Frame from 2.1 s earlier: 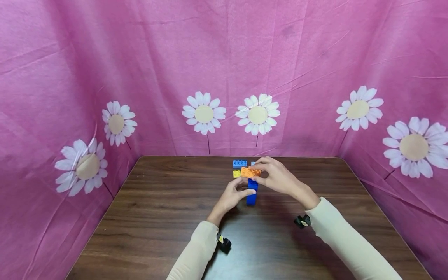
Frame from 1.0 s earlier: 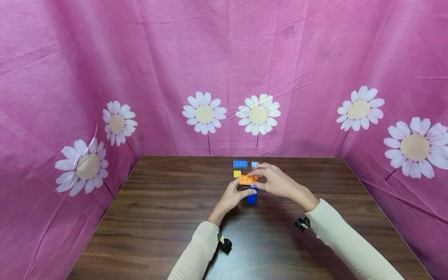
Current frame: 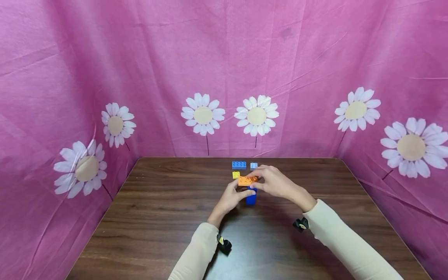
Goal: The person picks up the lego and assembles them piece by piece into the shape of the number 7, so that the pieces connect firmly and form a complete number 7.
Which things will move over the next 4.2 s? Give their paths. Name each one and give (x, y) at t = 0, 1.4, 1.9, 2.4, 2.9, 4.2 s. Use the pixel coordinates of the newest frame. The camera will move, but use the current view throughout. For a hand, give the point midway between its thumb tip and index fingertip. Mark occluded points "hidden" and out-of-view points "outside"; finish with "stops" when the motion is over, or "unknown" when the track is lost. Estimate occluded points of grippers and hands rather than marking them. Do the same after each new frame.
orange flat lego plate: (248, 180) (247, 181) (248, 180) (247, 180) (251, 181) (285, 176)
dark blue lego tower: (251, 196) (251, 196) (251, 196) (251, 196) (252, 196) (285, 190)
left hand: (259, 186) (259, 186) (259, 186) (259, 186) (260, 189) (248, 194)
right hand: (253, 184) (254, 183) (254, 183) (254, 183) (257, 184) (293, 175)

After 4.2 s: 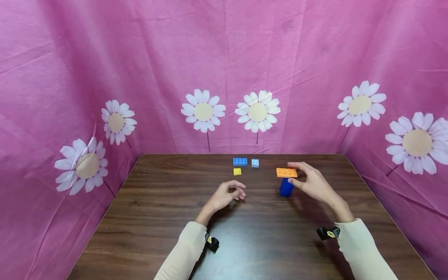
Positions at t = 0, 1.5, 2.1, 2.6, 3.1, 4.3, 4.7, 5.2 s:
long sky-blue lego brick: (240, 162) (241, 161) (241, 165) (237, 170) (238, 172) stops
small yellow lego piece: (237, 171) (237, 171) (238, 176) (240, 181) (241, 184) stops
left hand: (248, 191) (240, 162) (242, 168) (241, 173) (243, 176) (242, 176) (242, 172) (242, 172)
right hand: (294, 173) (243, 178) (243, 181) (245, 185) (245, 188) (244, 192) (243, 190) (244, 186)

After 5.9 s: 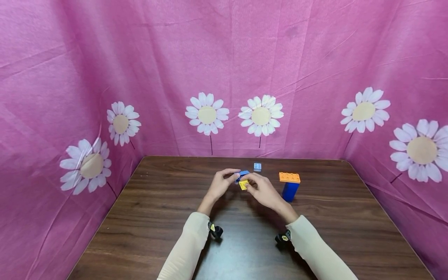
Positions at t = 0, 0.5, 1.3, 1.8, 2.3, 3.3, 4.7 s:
small yellow lego piece: (244, 184) (241, 181) (242, 177) (240, 174) (240, 174) (240, 178) (242, 182)

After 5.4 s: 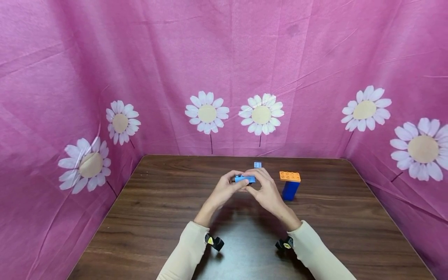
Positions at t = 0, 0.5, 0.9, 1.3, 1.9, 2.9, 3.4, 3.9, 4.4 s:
orange flat lego plate: (290, 177) (290, 177) (290, 177) (290, 177) (289, 176) (286, 177) (271, 180) (256, 179) (250, 179)
dark blue lego tower: (290, 191) (290, 191) (290, 191) (290, 191) (290, 191) (287, 192) (273, 195) (259, 194) (252, 193)
long sky-blue lego brick: (245, 179) (245, 179) (241, 178) (241, 178) (242, 179) (241, 179) (241, 174) stops
left hand: (252, 180) (253, 180) (249, 178) (248, 178) (250, 179) (249, 179) (248, 175) stops
right hand: (247, 182) (249, 182) (263, 179) (281, 177) (300, 175) (293, 182) (277, 185) (263, 182) (255, 180)

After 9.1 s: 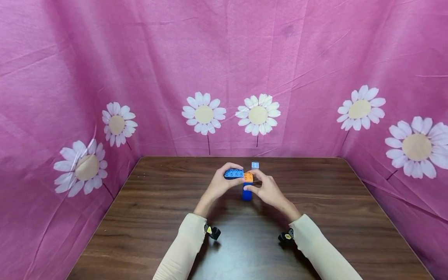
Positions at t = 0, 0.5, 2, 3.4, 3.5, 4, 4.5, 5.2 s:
right hand: (249, 182) (248, 182) (264, 164) (260, 173) (260, 173) (260, 173) (259, 172) (259, 169)

